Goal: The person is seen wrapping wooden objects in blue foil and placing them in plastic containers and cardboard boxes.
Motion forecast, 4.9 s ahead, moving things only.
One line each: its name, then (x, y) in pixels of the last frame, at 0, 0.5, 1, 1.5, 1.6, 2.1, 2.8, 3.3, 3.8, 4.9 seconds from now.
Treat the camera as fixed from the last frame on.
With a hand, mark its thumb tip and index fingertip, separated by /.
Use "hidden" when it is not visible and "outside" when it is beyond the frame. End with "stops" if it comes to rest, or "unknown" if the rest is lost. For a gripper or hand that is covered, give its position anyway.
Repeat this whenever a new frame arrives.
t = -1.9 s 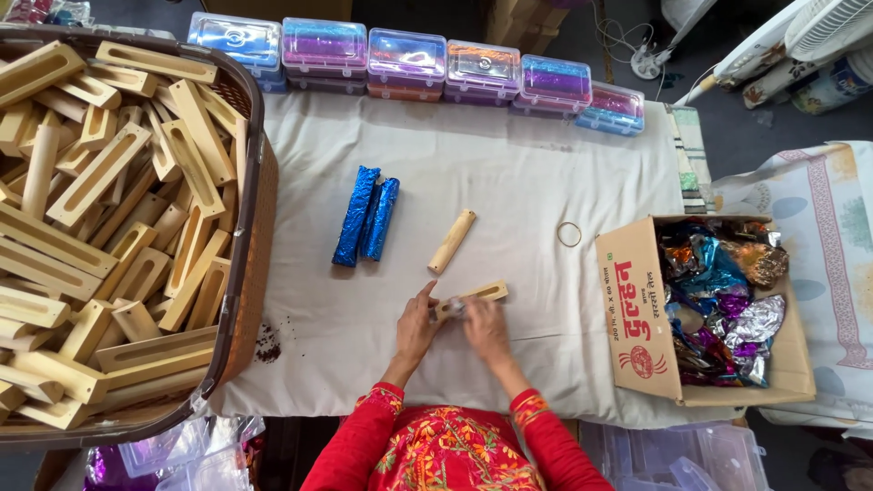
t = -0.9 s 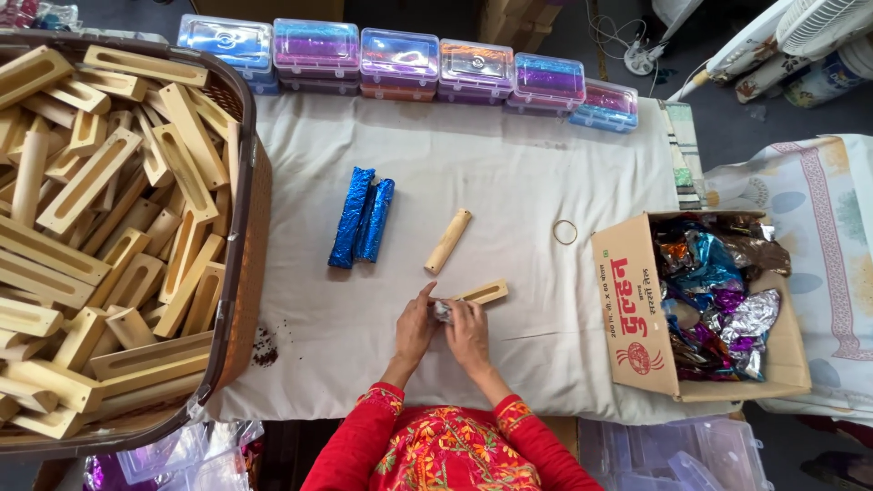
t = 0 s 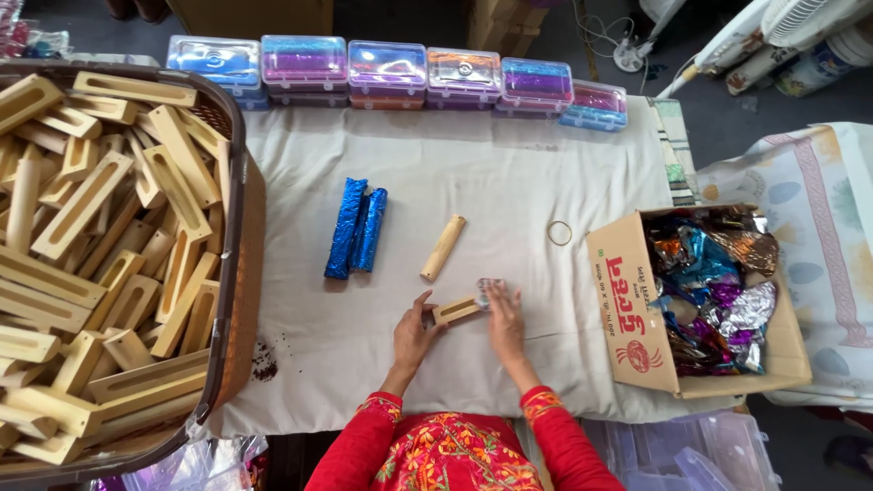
rounded wooden lid piece: (442, 247) (442, 247) (442, 247) (442, 247) (450, 248) (440, 262) (471, 301) (470, 301) (460, 302) (460, 302)
floral cloth rag: (491, 292) (498, 303) (590, 288) (595, 297) stops
left hand: (447, 327)/(430, 291) (445, 328)/(438, 306) (443, 323)/(436, 303) (434, 295)/(428, 281) (437, 279)/(433, 269) (429, 285)/(426, 264) (444, 317)/(450, 296) (446, 318)/(452, 296) (439, 314)/(445, 283) (425, 328)/(407, 301)
right hand: (495, 310)/(487, 287) (510, 317)/(496, 297) (521, 299)/(551, 278) (485, 317)/(507, 291) (486, 317)/(506, 292) (486, 320)/(507, 295) (487, 319)/(509, 294) (485, 320)/(510, 295) (484, 320)/(510, 295) (715, 281)/(727, 272)

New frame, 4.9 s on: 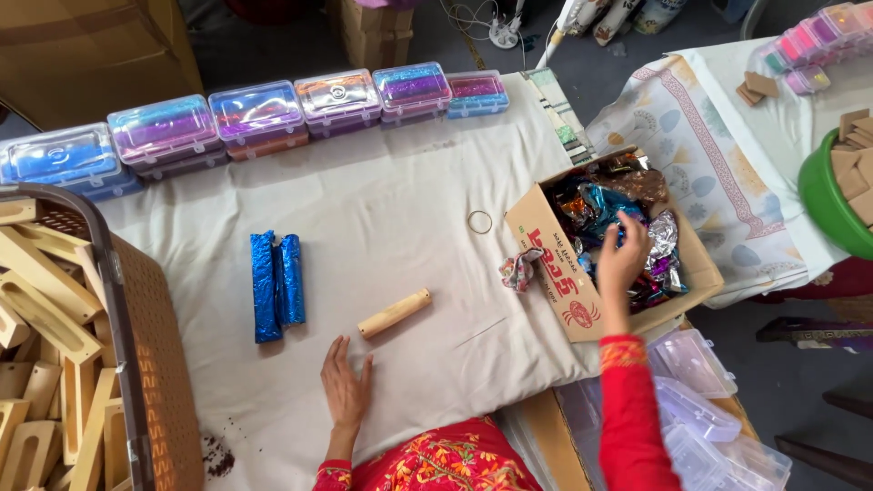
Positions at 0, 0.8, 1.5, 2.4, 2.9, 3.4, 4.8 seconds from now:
light blue and silver foil sheet: (610, 211) (615, 215) (680, 228) (634, 231) (637, 235) (663, 271) (654, 261)
left hand: (370, 358)/(342, 338) (370, 361)/(347, 340) (369, 360)/(349, 341) (376, 328)/(357, 312) (576, 249)/(581, 241) (583, 231)/(593, 224) (581, 239)/(587, 222)
right hand: (611, 224)/(619, 213) (618, 220)/(625, 213) (665, 227)/(673, 225) (613, 229)/(626, 213) (616, 236)/(611, 223) (618, 272)/(615, 258) (596, 254)/(606, 239)

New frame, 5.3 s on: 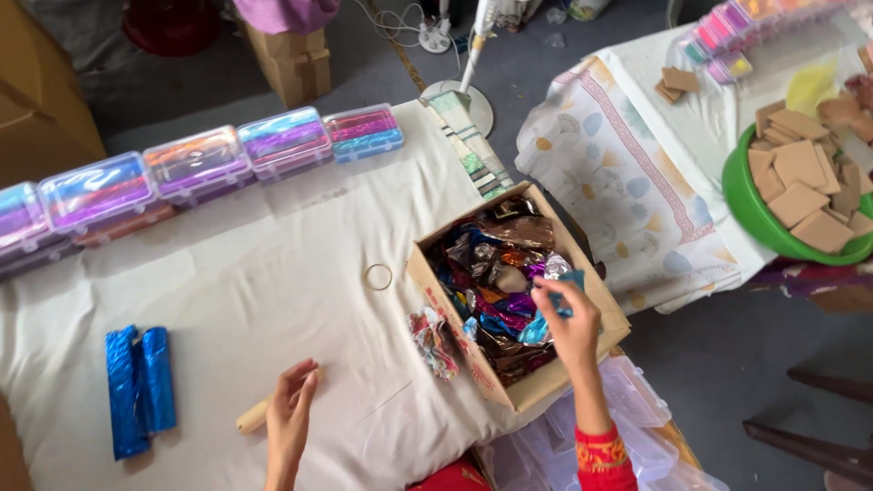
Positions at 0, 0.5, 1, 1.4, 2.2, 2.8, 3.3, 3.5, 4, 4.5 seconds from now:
rounded wooden lid piece: (273, 405) (273, 405) (273, 405) (273, 405) (273, 405) (273, 405) (273, 405) (273, 405) (273, 405) (284, 391)
light blue and silver foil sheet: (557, 297) (314, 459) (319, 447) (318, 445) (305, 478) (288, 445) (288, 459) (285, 452) (294, 422) (276, 419)
left hand: (313, 380)/(312, 365) (298, 446)/(304, 417) (283, 425)/(281, 403) (266, 422)/(258, 401) (279, 456)/(251, 410) (249, 420)/(250, 411) (261, 428)/(229, 404) (259, 435)/(226, 411) (253, 466)/(240, 436) (253, 456)/(253, 439)
right hand: (532, 294)/(538, 277) (313, 402)/(299, 408) (365, 392)/(336, 393) (381, 387)/(350, 387) (304, 419)/(309, 411) (309, 407)/(297, 380) (267, 416)/(258, 403) (265, 395)/(272, 384) (269, 360)/(277, 352) (234, 380)/(234, 374)

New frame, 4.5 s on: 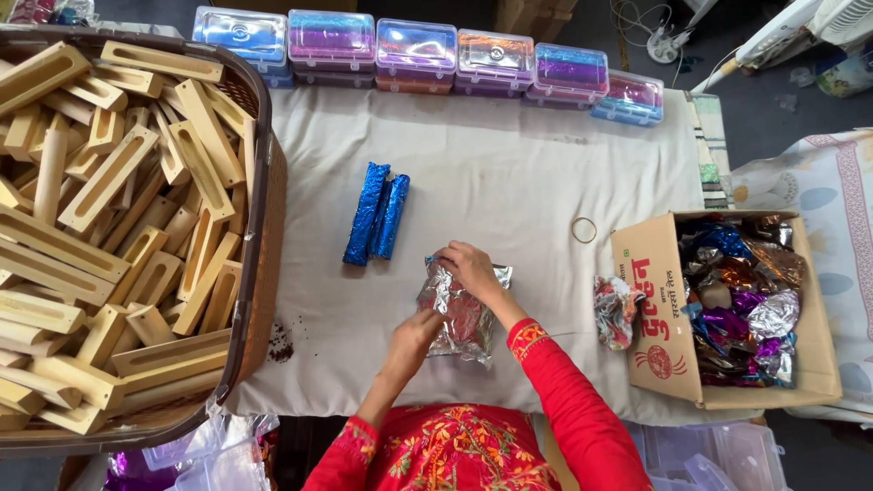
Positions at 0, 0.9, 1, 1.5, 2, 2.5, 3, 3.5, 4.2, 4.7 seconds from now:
slotted wooden block: hidden (488, 281) (515, 279) (465, 318) (466, 330) hidden hidden hidden hidden hidden
rounded wooden lid piece: (478, 292) (488, 277) (514, 275) (465, 314) (466, 326) (467, 337) hidden hidden hidden hidden
light blue and silver foil sheet: (462, 310) (447, 308) (452, 300) (460, 291) (461, 291) (476, 311) (476, 311) (471, 309) (469, 305) (475, 302)
left hand: (432, 330)/(442, 316) (427, 343)/(427, 309) (433, 341)/(431, 307) (450, 343)/(436, 301) (446, 355)/(426, 291) (447, 356)/(446, 326) (443, 331)/(441, 324) (443, 327)/(435, 320) (435, 317)/(433, 312) (455, 329)/(452, 323)
right hand: (440, 260)/(439, 254) (505, 292)/(506, 272) (525, 294)/(532, 274) (476, 333)/(478, 308) (478, 340)/(478, 309) (480, 336)/(482, 313) (483, 326)/(485, 311) (487, 318)/(492, 307) (482, 306)/(487, 299) (490, 297)/(492, 293)

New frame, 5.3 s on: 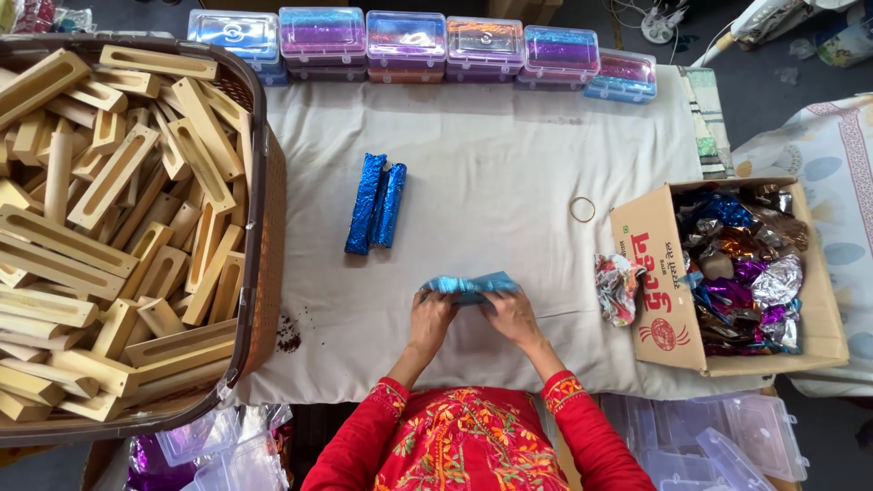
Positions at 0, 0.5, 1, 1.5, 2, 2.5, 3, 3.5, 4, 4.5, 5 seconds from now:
light blue and silver foil sheet: (471, 286) (460, 268) (460, 268) (464, 273) (464, 277) (463, 282) (466, 285) (460, 291) (458, 281) (457, 272) (459, 270)
left hand: (458, 307)/(458, 296) (455, 303)/(454, 276) (449, 302)/(448, 279) (438, 302)/(434, 272) (438, 301)/(434, 282) (437, 281)/(425, 267) (441, 292)/(443, 282) (436, 299)/(443, 288) (434, 287)/(441, 272) (428, 284)/(439, 265) (433, 284)/(439, 262)
right hand: (480, 305)/(479, 286) (476, 303)/(470, 277) (480, 298)/(473, 270) (480, 298)/(485, 276) (485, 300)/(495, 273) (484, 298)/(489, 282) (486, 295)/(507, 268) (475, 299)/(462, 283) (471, 286)/(465, 272) (468, 282)/(463, 263) (466, 279)/(466, 258)

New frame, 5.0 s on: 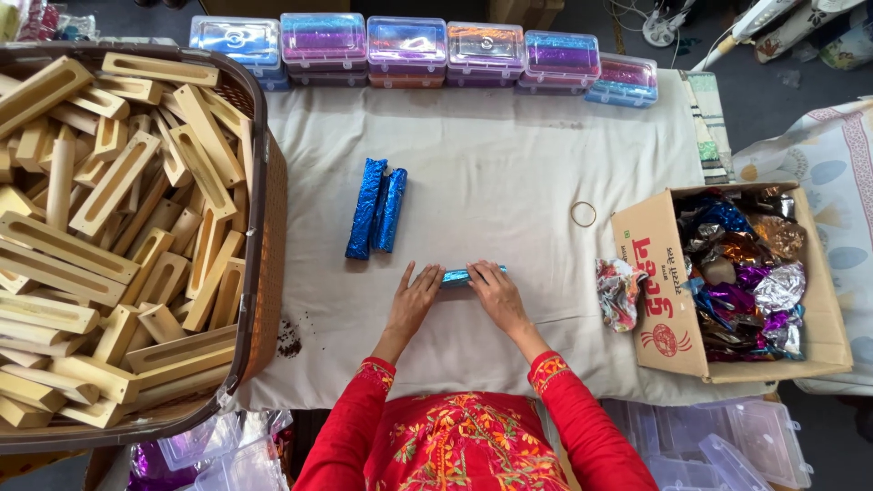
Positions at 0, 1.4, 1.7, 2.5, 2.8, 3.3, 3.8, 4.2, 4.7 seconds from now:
floral cloth rag: (619, 293) (619, 293) (619, 293) (619, 293) (618, 280) (554, 307) (487, 330) (482, 328) (481, 317)
light blue and silver foil sheet: (461, 276) (385, 198) (383, 198) (386, 206) stops
left hand: (435, 289)/(441, 267) (378, 230)/(367, 223) (379, 231)/(364, 223) (483, 371)/(475, 307) (481, 375)/(473, 308) (486, 376)/(477, 308) (462, 304)/(466, 312) (470, 322)/(462, 317) (470, 323)/(462, 303)
right hand: (469, 284)/(468, 263) (487, 293)/(499, 272) (488, 293)/(500, 272) (503, 293)/(513, 273) (606, 297)/(613, 273) (561, 305)/(558, 297) (508, 306)/(479, 309) (493, 315)/(494, 307) (504, 301)/(500, 297)

